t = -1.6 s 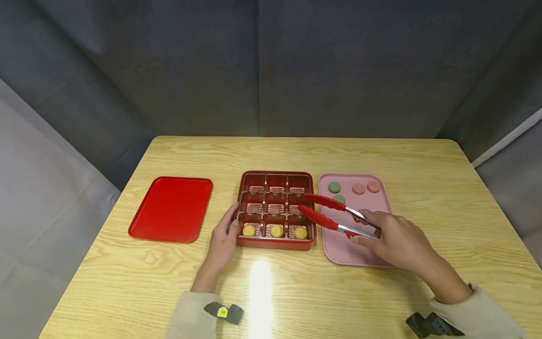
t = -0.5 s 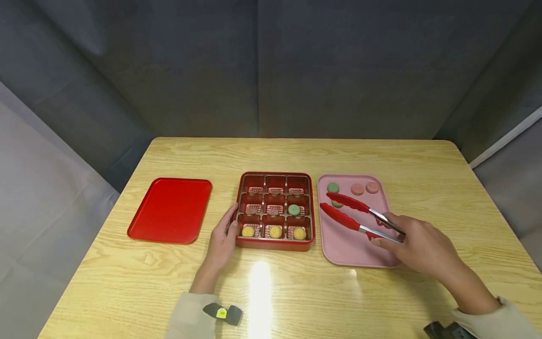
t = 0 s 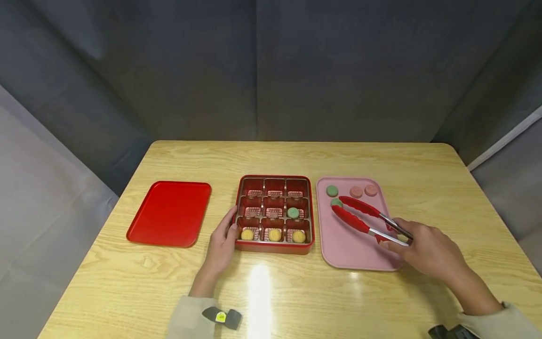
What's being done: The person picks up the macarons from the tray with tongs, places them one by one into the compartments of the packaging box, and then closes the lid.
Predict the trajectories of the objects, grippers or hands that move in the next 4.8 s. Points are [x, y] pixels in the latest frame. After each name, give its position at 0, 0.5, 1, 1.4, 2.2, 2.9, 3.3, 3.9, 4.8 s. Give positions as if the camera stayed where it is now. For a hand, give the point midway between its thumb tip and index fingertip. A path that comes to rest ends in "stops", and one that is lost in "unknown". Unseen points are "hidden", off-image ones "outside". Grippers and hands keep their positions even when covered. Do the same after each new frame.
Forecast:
red-tipped metal tongs: [373, 219] [371, 220] [369, 219] [369, 219] [370, 219] [369, 218] [367, 214] [348, 209] [316, 213]
green macaron: [336, 202] [336, 202] [336, 202] [336, 202] [337, 201] [337, 201] [334, 197] [314, 191] [280, 200]
right hand: [389, 233] [388, 230] [387, 229] [386, 228] [387, 227] [385, 227] [385, 224] [366, 227] [336, 225]

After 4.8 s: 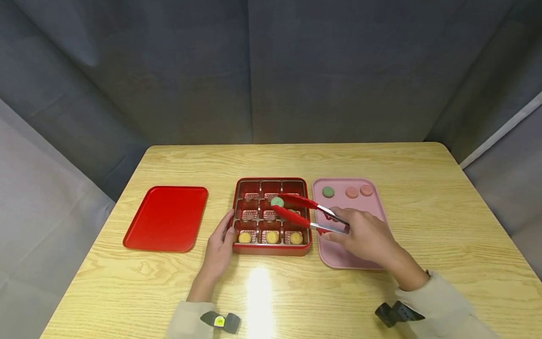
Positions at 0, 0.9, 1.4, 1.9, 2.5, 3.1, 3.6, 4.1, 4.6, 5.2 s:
red-tipped metal tongs: [313, 215] [310, 216] [321, 212] [342, 204] [355, 208] [356, 209] [356, 209] [352, 205] [344, 202] [325, 201]
green macaron: [277, 202] [272, 215] stops
green macaron: [328, 192] [328, 192] [328, 192] [328, 192] [328, 192] [328, 192] [327, 190] [323, 186] [312, 181] [292, 184]
right hand: [332, 225] [330, 227] [340, 225] [359, 214] [373, 218] [374, 218] [372, 219] [369, 216] [360, 213] [343, 209]

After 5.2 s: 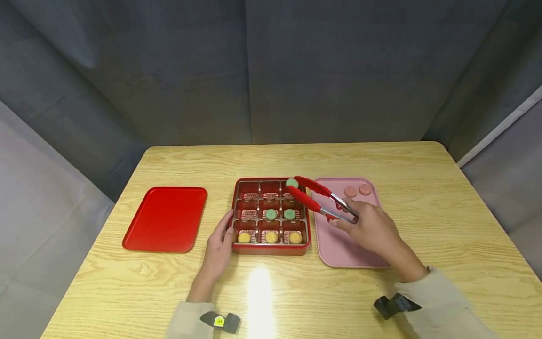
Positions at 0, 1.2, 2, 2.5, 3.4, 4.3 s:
red-tipped metal tongs: [324, 201] [294, 209] [281, 217] [286, 212] [323, 201] [363, 204]
green macaron: [291, 184] [260, 196] [247, 214] stops
right hand: [342, 209] [313, 220] [303, 223] [307, 219] [339, 210] [378, 220]

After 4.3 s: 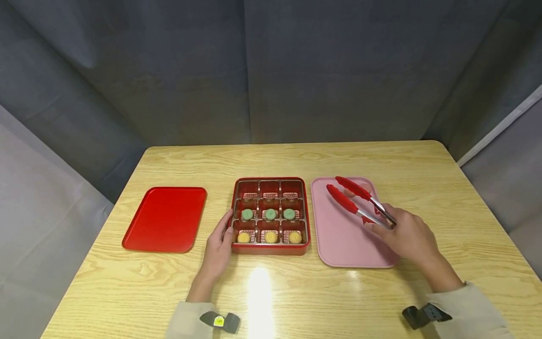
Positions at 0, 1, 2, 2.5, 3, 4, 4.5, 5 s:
red-tipped metal tongs: [362, 203] [374, 206] [373, 207] [374, 206] [370, 204] [339, 198] [327, 199] [325, 200]
pink macaron: [349, 192] [349, 192] [351, 190] [351, 189] [347, 187] [314, 183] [300, 187] [298, 189]
right hand: [378, 220] [389, 218] [386, 219] [387, 218] [384, 216] [356, 206] [344, 209] [342, 212]

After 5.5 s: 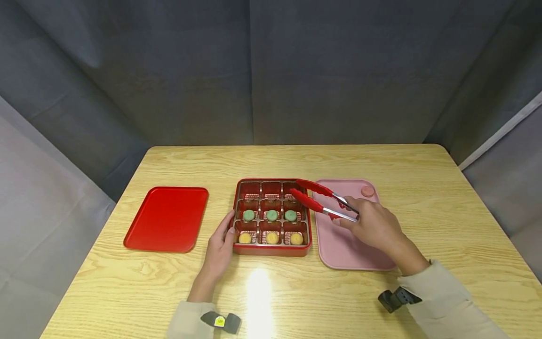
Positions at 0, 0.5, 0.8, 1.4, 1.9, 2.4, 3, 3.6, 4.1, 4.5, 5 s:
red-tipped metal tongs: [326, 202] [338, 197] [350, 196] [373, 199] [384, 200] [390, 199] [391, 199] [391, 199] [387, 197] [376, 192] [358, 189]
pink macaron: [368, 190] [368, 190] [368, 190] [368, 190] [368, 190] [368, 190] [368, 190] [368, 189] [364, 187] [350, 182] [333, 177]
right hand: [344, 214] [356, 209] [367, 205] [386, 211] [397, 212] [405, 213] [407, 213] [406, 213] [402, 213] [391, 205] [375, 198]

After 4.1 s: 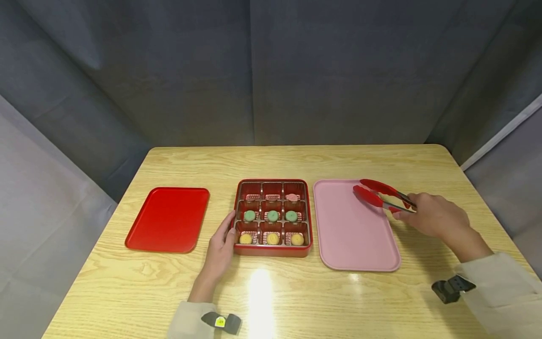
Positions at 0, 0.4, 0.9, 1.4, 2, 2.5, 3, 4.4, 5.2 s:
red-tipped metal tongs: [389, 198] [377, 193] [359, 189] [343, 187] [321, 189] [306, 193] [301, 196] [318, 191] [370, 194]
pink macaron: [365, 187] [351, 183] [334, 178] [318, 177] [296, 180] [281, 186] [277, 190] [273, 197] [273, 197]
right hand: [403, 213] [393, 205] [376, 199] [360, 193] [338, 198] [324, 203] [322, 206] [334, 203] [382, 211]

